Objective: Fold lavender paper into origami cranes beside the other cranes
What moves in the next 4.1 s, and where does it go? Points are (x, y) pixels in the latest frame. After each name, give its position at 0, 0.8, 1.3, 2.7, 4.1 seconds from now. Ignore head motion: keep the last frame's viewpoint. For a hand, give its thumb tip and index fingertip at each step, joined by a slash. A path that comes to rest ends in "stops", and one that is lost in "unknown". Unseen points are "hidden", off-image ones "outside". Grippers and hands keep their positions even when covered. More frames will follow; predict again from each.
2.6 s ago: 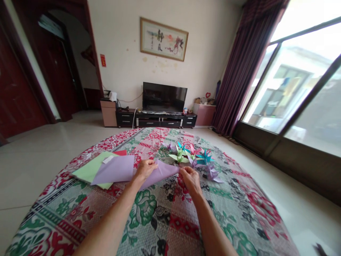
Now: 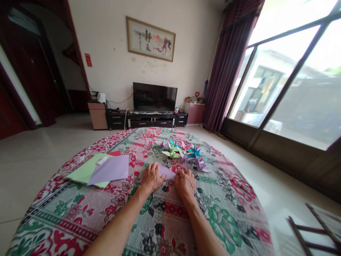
lavender origami paper: (167, 173) (161, 170) (157, 170) (156, 173) (162, 170)
left hand: (165, 174)/(160, 166) (162, 173)/(160, 167) (154, 176)/(153, 166) (132, 183)/(147, 172) (156, 175)/(158, 165)
right hand: (179, 175)/(178, 175) (167, 171)/(163, 172) (161, 174)/(161, 172) (165, 174)/(163, 172) (171, 172)/(170, 170)

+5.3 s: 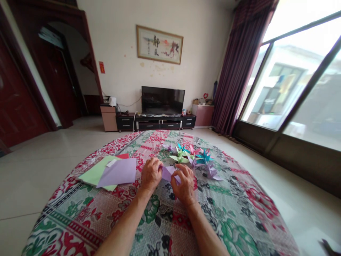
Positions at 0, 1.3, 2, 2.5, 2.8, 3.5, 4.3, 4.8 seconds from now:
left hand: (160, 167)/(163, 167) (151, 173)/(161, 169) (154, 179)/(163, 176) (154, 178)/(163, 176) (150, 180)/(161, 176) (150, 180)/(156, 179) (157, 173)/(158, 165) (161, 170)/(163, 170)
right hand: (175, 176)/(173, 176) (156, 189)/(160, 181) (161, 199)/(161, 184) (162, 189)/(159, 186) (166, 188)/(162, 186) (172, 189)/(169, 187) (171, 185)/(171, 192) (171, 194)/(168, 193)

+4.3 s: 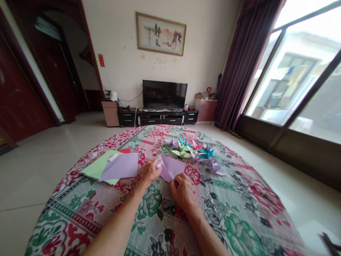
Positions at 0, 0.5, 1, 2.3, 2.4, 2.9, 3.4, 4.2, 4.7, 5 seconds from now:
left hand: (159, 167)/(160, 159) (163, 165)/(165, 165) (167, 172)/(167, 164) (154, 164)/(159, 164) (155, 163)/(159, 164) (153, 163)/(158, 163) (156, 163)/(159, 155) (149, 165)/(155, 158) (157, 162)/(161, 159) (163, 169)/(164, 166)
right hand: (173, 180)/(174, 186) (173, 189)/(170, 187) (171, 192)/(168, 187) (170, 192)/(165, 184) (170, 192)/(165, 184) (162, 181)/(162, 179) (169, 177)/(168, 180) (164, 181)/(165, 182) (169, 175)/(168, 178) (169, 180)/(168, 182)

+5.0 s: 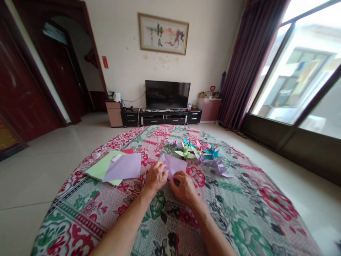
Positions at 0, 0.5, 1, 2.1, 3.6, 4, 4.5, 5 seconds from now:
left hand: (167, 170)/(168, 166) (164, 170)/(167, 167) (162, 166)/(163, 164) stops
right hand: (173, 182)/(172, 183) (180, 193)/(172, 190) (174, 188)/(165, 182) (176, 191)/(165, 185) (174, 192)/(163, 183) (173, 193)/(163, 185) (174, 193)/(164, 188) (166, 180)/(164, 182)

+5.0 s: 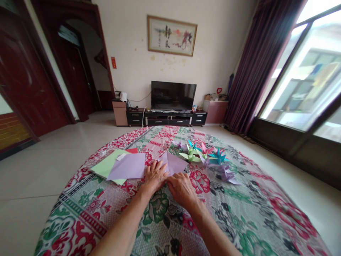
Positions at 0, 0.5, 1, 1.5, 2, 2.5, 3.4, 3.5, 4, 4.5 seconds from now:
left hand: (166, 173)/(167, 165) (166, 172)/(166, 164) (164, 170)/(166, 164) (163, 167)/(165, 164) (159, 161)/(162, 160) (156, 158)/(158, 155) (166, 176)/(165, 168) (166, 175)/(165, 168) (167, 170)/(166, 167) (167, 172)/(169, 167)
right hand: (170, 183)/(168, 185) (169, 183)/(166, 185) (169, 183)/(166, 185) (168, 183)/(165, 185) (168, 183)/(166, 185) (168, 183)/(166, 186) (173, 188)/(165, 186) (174, 190)/(166, 188) (184, 172)/(187, 164) (178, 169)/(180, 156)

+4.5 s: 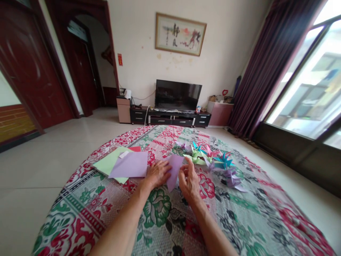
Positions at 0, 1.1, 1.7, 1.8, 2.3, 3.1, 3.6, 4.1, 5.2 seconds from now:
lavender origami paper: (174, 169) (176, 174) (179, 174) (180, 174) (179, 173) (180, 172) (180, 172) (180, 171) (172, 173)
left hand: (170, 174)/(172, 168) (170, 172)/(167, 177) (173, 178)/(178, 175) (174, 178)/(178, 175) (176, 177)/(178, 175) (178, 178)/(181, 174) (178, 177)/(179, 176) (177, 177)/(178, 176) (157, 175)/(158, 177)
right hand: (183, 172)/(185, 158) (183, 181)/(183, 168) (185, 179)/(184, 169) (185, 179)/(184, 169) (186, 177)/(183, 168) (185, 177)/(181, 179) (184, 180)/(181, 179) (184, 176)/(180, 175) (173, 175)/(175, 174)

